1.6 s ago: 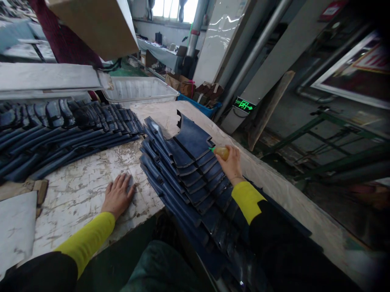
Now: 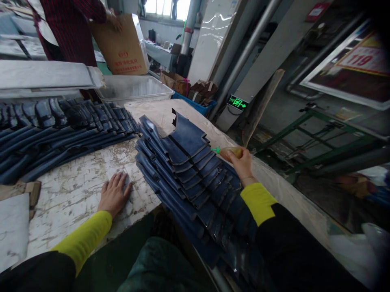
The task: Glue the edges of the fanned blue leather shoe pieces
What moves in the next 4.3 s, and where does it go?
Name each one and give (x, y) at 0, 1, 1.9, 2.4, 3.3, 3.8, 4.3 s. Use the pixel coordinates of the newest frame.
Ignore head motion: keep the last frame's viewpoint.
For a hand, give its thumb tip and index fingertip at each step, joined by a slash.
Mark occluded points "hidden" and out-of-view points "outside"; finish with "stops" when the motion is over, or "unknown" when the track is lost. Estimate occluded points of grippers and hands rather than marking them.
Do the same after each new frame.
amber glue bottle with green nozzle: (230, 152) (218, 162) (210, 167) (205, 172) (196, 178) (198, 178) (200, 178)
right hand: (228, 152)/(237, 148) (214, 162)/(221, 155) (206, 169)/(212, 160) (203, 172)/(209, 166) (198, 177)/(201, 172) (198, 178)/(203, 171) (198, 179)/(205, 171)

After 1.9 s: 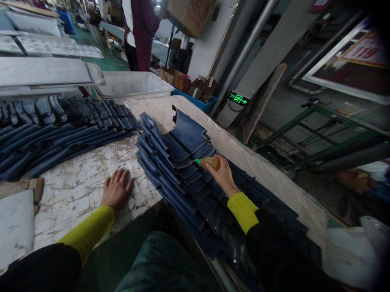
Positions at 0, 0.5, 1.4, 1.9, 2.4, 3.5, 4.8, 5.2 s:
amber glue bottle with green nozzle: (210, 163) (205, 168) (197, 174) (198, 173) (201, 173) (198, 171) (206, 163) (213, 157)
right hand: (207, 165)/(213, 156) (204, 168)/(210, 162) (199, 172)/(202, 167) (199, 173)/(204, 167) (199, 174)/(205, 167) (195, 174)/(202, 164) (204, 166)/(208, 157) (211, 160)/(215, 151)

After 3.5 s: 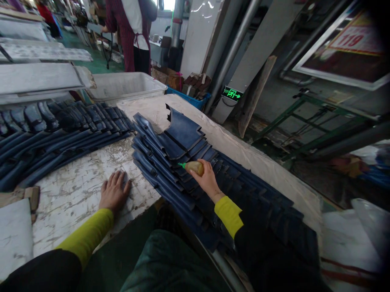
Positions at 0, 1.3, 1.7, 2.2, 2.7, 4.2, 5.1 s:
amber glue bottle with green nozzle: (194, 168) (202, 159) (209, 153) (216, 146) (226, 148) (213, 163) (209, 169)
right hand: (192, 170)/(197, 160) (200, 162)/(203, 153) (206, 155)/(210, 146) (212, 149)/(217, 140) (225, 146)/(233, 140) (209, 165)/(215, 155) (206, 171)/(212, 162)

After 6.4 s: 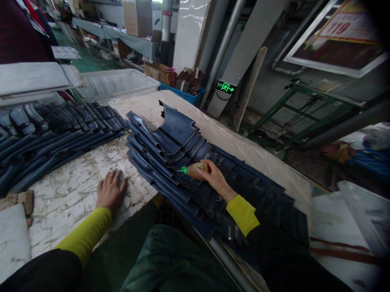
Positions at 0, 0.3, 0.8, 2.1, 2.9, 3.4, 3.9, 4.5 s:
amber glue bottle with green nozzle: (196, 170) (197, 168) (201, 166) (202, 159) (210, 146) (215, 148) (230, 150) (224, 155)
right hand: (198, 170)/(200, 163) (199, 168)/(202, 161) (197, 169)/(201, 159) (201, 163)/(202, 153) (208, 150)/(210, 141) (212, 148)/(219, 143) (228, 150)/(237, 144) (220, 157)/(228, 148)

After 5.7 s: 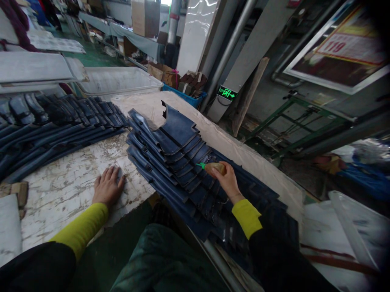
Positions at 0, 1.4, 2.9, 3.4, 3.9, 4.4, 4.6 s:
amber glue bottle with green nozzle: (214, 169) (204, 178) (203, 175) (204, 175) (210, 169) (211, 165) (213, 162)
right hand: (213, 169)/(219, 163) (205, 176)/(208, 170) (201, 177)/(206, 168) (201, 178)/(205, 168) (207, 172)/(210, 164) (209, 168)/(211, 159) (212, 166)/(213, 157)

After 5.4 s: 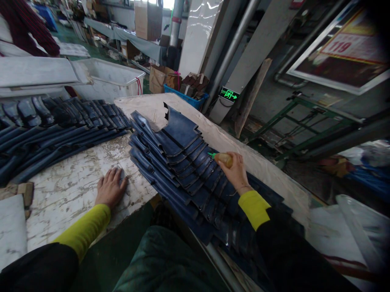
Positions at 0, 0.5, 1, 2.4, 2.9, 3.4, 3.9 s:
amber glue bottle with green nozzle: (223, 160) (215, 168) (233, 191) (213, 160) (210, 162) (212, 174) (228, 240)
right hand: (220, 161)/(225, 154) (211, 169)/(218, 162) (238, 186)/(228, 184) (210, 161)/(216, 154) (208, 162)/(214, 156) (217, 169)/(214, 167) (235, 227)/(215, 228)

